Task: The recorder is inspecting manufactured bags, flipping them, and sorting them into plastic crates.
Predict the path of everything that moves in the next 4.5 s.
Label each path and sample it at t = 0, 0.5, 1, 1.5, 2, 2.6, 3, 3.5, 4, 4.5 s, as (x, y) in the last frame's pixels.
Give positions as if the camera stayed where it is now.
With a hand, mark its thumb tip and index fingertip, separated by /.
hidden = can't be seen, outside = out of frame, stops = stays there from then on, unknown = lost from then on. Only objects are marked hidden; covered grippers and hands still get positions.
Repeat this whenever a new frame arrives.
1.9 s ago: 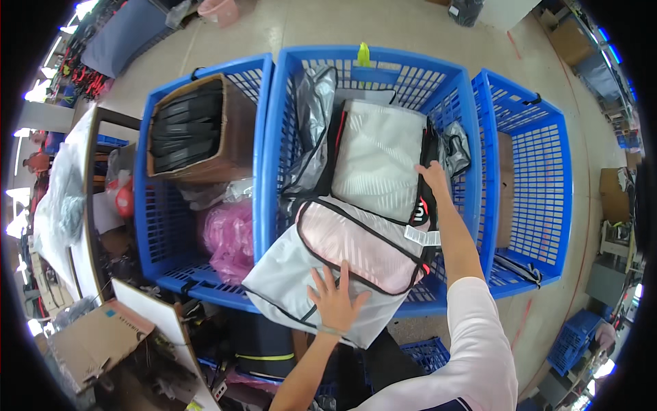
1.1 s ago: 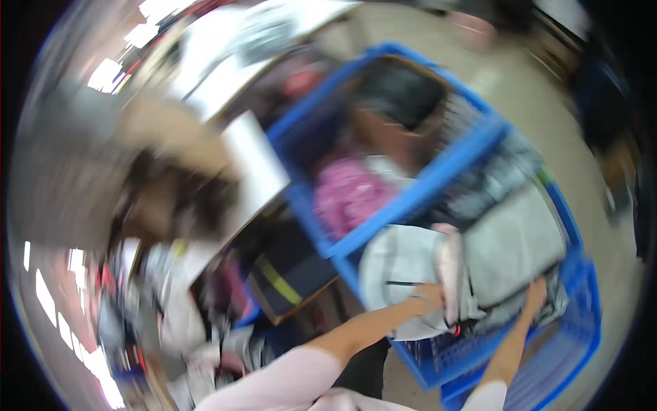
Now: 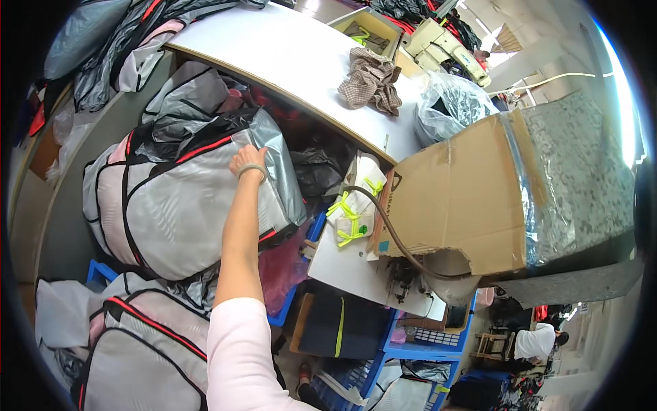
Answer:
inside-out bag with gray base: (195, 195) (186, 231) (89, 351) hidden outside (372, 401) (392, 362) (391, 340) (400, 348) (389, 379)
left hand: (263, 151)/(252, 154) (144, 253)/(145, 273) (223, 362)/(207, 351) (153, 398)/(134, 379) unknown
right hand: outside (360, 356)/(367, 333) (106, 253)/(128, 239) unknown

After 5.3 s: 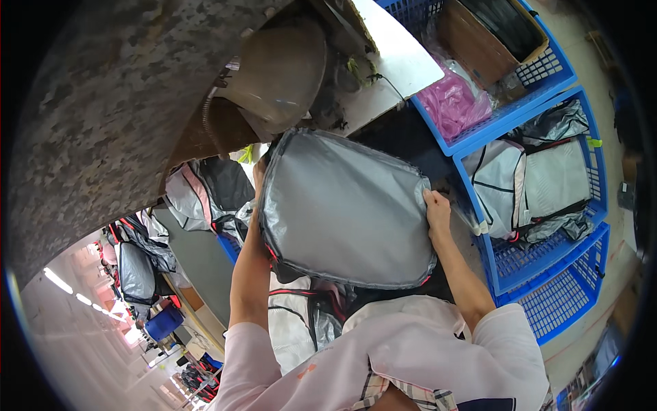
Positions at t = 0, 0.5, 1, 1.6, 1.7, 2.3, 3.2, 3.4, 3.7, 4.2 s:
inside-out bag with gray base: (344, 211) (348, 204) (346, 235) (341, 259) (338, 258) (341, 258) (332, 260) (329, 261) stops
left hand: (275, 164)/(279, 166) (279, 155)/(282, 154) (259, 191)/(262, 182) (258, 226)/(261, 213) (256, 224)/(259, 212) (257, 230)/(258, 215) (378, 176)/(372, 175) (376, 177)/(371, 176) (372, 182)/(374, 176) (368, 181)/(372, 175)
right hand: (427, 192)/(430, 205) (430, 189)/(432, 201) (427, 194)/(430, 208) (429, 207)/(419, 211) (428, 205)/(419, 212) (411, 180)/(414, 175) (394, 197)/(393, 188) (392, 196)/(392, 191) (390, 197)/(388, 182) (386, 191)/(388, 184)

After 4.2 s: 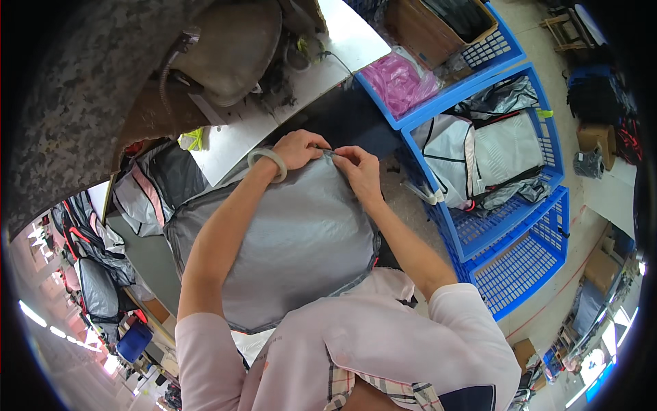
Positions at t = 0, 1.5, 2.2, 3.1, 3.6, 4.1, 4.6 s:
scissors with yellow-green wrapped handles: (301, 50) (357, 179) (359, 177) (358, 166) (354, 152) (353, 156) (355, 164)
left hand: (320, 153)/(323, 147) (305, 156)/(306, 154) (302, 155)/(304, 151) stops
right hand: (338, 160)/(339, 154) (355, 196)/(381, 182) (356, 194)/(382, 179) (356, 185)/(379, 172) (359, 168)/(377, 153) (372, 165)/(372, 151) (368, 177)/(371, 167)

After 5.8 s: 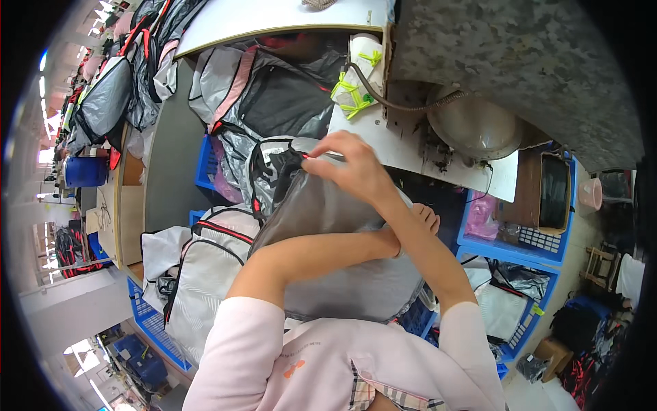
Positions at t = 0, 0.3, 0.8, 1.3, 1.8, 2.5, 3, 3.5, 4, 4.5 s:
inside-out bag with gray base: (328, 226) (324, 239) (320, 240) (315, 255) (309, 253) (194, 329) (265, 284) (313, 275) (347, 204) (356, 199)
left hand: (424, 234)/(433, 223) (360, 271)/(369, 253) (308, 310)/(258, 281) (302, 302)/(298, 294) (269, 287)/(274, 292) (139, 287)/(131, 275) (200, 314)/(176, 300) (218, 278)/(210, 255) (275, 183)/(267, 175) (291, 170)/(279, 164)
right hand: (324, 173)/(329, 161) (315, 158)/(314, 156) (332, 153)/(335, 149) (275, 171)/(280, 158) (289, 161)/(297, 136) (307, 344)/(305, 332) (334, 281)/(335, 258) (421, 205)/(405, 209) (419, 158)/(416, 163) (423, 145)/(420, 151)

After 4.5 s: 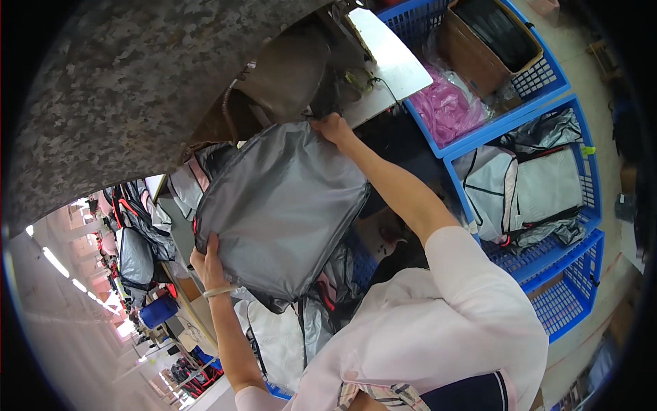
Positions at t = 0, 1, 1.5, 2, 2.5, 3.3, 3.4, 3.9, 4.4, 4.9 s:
inside-out bag with gray base: (282, 211) (290, 205) (283, 208) (292, 203) (300, 205) (295, 265) (306, 255) (313, 237) (321, 214) (324, 207)
left hand: (213, 234)/(214, 233) (224, 230)/(222, 226) (218, 238)/(217, 236) (225, 231)/(223, 228) (237, 222)/(234, 224) (236, 213)/(224, 206) (264, 196)/(254, 194) (270, 180)/(253, 180) (277, 146)/(276, 144) (282, 135)/(275, 139)
right hand: (310, 124)/(319, 126) (328, 121)/(335, 125) (314, 121)/(320, 123) (326, 119)/(332, 122) (340, 120)/(344, 125) (383, 245)/(379, 250) (401, 245)/(405, 245) (311, 159)/(318, 166) (320, 132)/(327, 138) (318, 123)/(324, 129)

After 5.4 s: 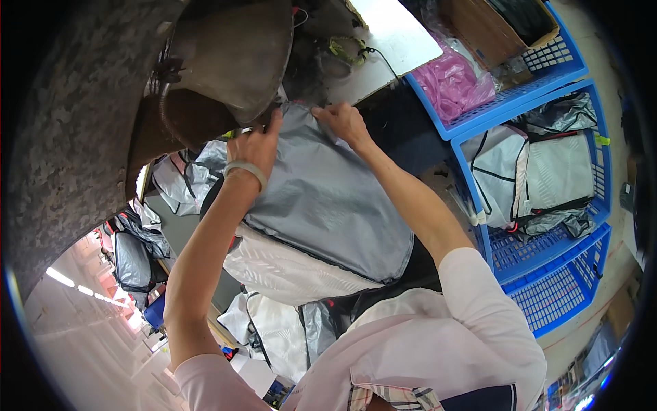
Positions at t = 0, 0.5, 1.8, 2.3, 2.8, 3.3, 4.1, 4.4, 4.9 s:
inside-out bag with gray base: (318, 206) (320, 205) (329, 256) (331, 287) (601, 260) (519, 166) stops
left hand: (264, 139)/(272, 119) (270, 138)/(281, 118) (244, 215)/(234, 204) unknown
right hand: (316, 112)/(323, 117) (318, 112)/(325, 117) (393, 221)/(393, 210) (512, 372)/(507, 348) (561, 405)/(569, 398) (518, 249)/(517, 249) (399, 225)/(403, 219) (348, 261)/(354, 253) (244, 202)/(247, 200)

